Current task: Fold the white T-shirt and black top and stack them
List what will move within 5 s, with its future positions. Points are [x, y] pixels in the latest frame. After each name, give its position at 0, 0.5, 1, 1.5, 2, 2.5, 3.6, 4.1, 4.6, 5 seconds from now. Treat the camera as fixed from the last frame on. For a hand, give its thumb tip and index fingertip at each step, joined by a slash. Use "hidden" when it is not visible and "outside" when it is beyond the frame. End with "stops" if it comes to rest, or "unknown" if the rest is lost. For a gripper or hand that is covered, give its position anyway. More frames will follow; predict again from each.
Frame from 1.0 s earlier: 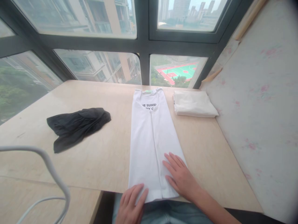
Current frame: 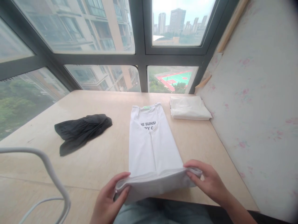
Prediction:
white T-shirt with black lettering: [154, 152] [152, 139] [152, 139] [152, 138] [152, 141] [154, 152] stops
left hand: [128, 177]/[127, 168] [134, 135]/[134, 131] [130, 153]/[126, 147] [133, 170]/[128, 164] [130, 174]/[128, 167] [131, 178]/[130, 178] [142, 150]/[143, 141] [151, 165]/[148, 151] [151, 161]/[149, 148] [148, 155]/[145, 143]
right hand: [189, 172]/[184, 167] [169, 129]/[169, 124] [179, 146]/[178, 141] [181, 161]/[179, 154] [181, 161]/[180, 156] [184, 164]/[182, 163] [168, 144]/[165, 135] [163, 161]/[162, 149] [162, 157]/[160, 146] [165, 149]/[166, 139]

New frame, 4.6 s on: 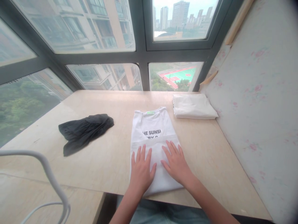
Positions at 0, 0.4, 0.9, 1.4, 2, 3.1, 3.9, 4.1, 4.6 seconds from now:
white T-shirt with black lettering: [156, 151] [156, 151] [156, 151] [155, 151] [156, 152] [164, 152] [162, 161] [165, 163] [192, 105]
left hand: [152, 162]/[151, 149] [150, 156]/[146, 143] [135, 188]/[142, 178] [152, 197]/[149, 182] [127, 192]/[138, 183] [142, 136]/[140, 130] [143, 163]/[143, 160] [143, 162]/[143, 156] [170, 101]/[170, 99]
right hand: [164, 159]/[162, 147] [168, 150]/[168, 139] [184, 170]/[176, 164] [179, 183]/[170, 180] [196, 178]/[182, 173] [183, 135]/[184, 129] [190, 165]/[188, 159] [196, 161]/[192, 155] [225, 98]/[218, 95]

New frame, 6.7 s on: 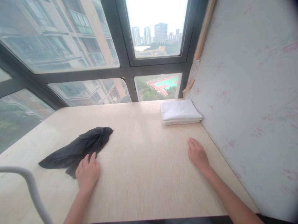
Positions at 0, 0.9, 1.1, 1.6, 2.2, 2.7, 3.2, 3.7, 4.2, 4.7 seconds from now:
black sleeveless top: hidden [104, 158] [112, 157] [155, 160] [148, 171] [152, 169] [147, 173] [152, 171] [159, 174] [160, 171]
right hand: [191, 148]/[188, 142] [191, 147]/[186, 142] [191, 147]/[186, 142] [181, 155]/[179, 149] [191, 155]/[188, 153] [207, 153]/[201, 151] [193, 156]/[190, 157] [186, 167]/[184, 165] [210, 146]/[206, 145] [210, 160]/[206, 157]

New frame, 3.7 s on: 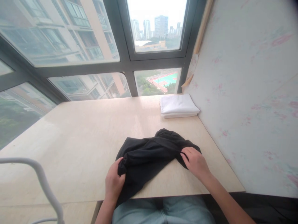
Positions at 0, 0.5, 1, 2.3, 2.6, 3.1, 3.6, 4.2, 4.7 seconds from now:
black sleeveless top: [151, 159] [157, 159] [157, 157] [143, 161] [154, 161] [150, 162] [142, 165] [146, 167] [148, 165]
left hand: [121, 171]/[122, 159] [121, 173]/[126, 164] [120, 176]/[132, 161] [117, 153]/[118, 155] [132, 163]/[136, 150] [125, 142]/[127, 142] [152, 157]/[162, 150] [141, 151]/[142, 153] [132, 138]/[134, 142]
right hand: [181, 154]/[180, 153] [204, 135]/[200, 134] [203, 146]/[199, 144] [190, 144]/[185, 145] [185, 144]/[181, 145] [192, 140]/[188, 136] [161, 153]/[158, 141] [177, 142]/[172, 138] [178, 137]/[176, 138]

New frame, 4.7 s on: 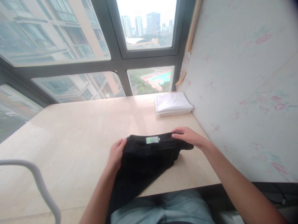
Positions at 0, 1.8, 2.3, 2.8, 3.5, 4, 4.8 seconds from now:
black sleeveless top: [144, 164] hidden [138, 143] [136, 140] [136, 140] [132, 136] [134, 140]

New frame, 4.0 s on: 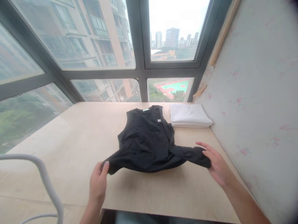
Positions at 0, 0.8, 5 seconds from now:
black sleeveless top: [147, 142] [147, 146] [139, 153]
left hand: [110, 162]/[111, 164] [112, 189]/[109, 182] [70, 202]/[73, 199]
right hand: [201, 151]/[195, 143] [195, 166]/[191, 156] [195, 195]/[191, 192]

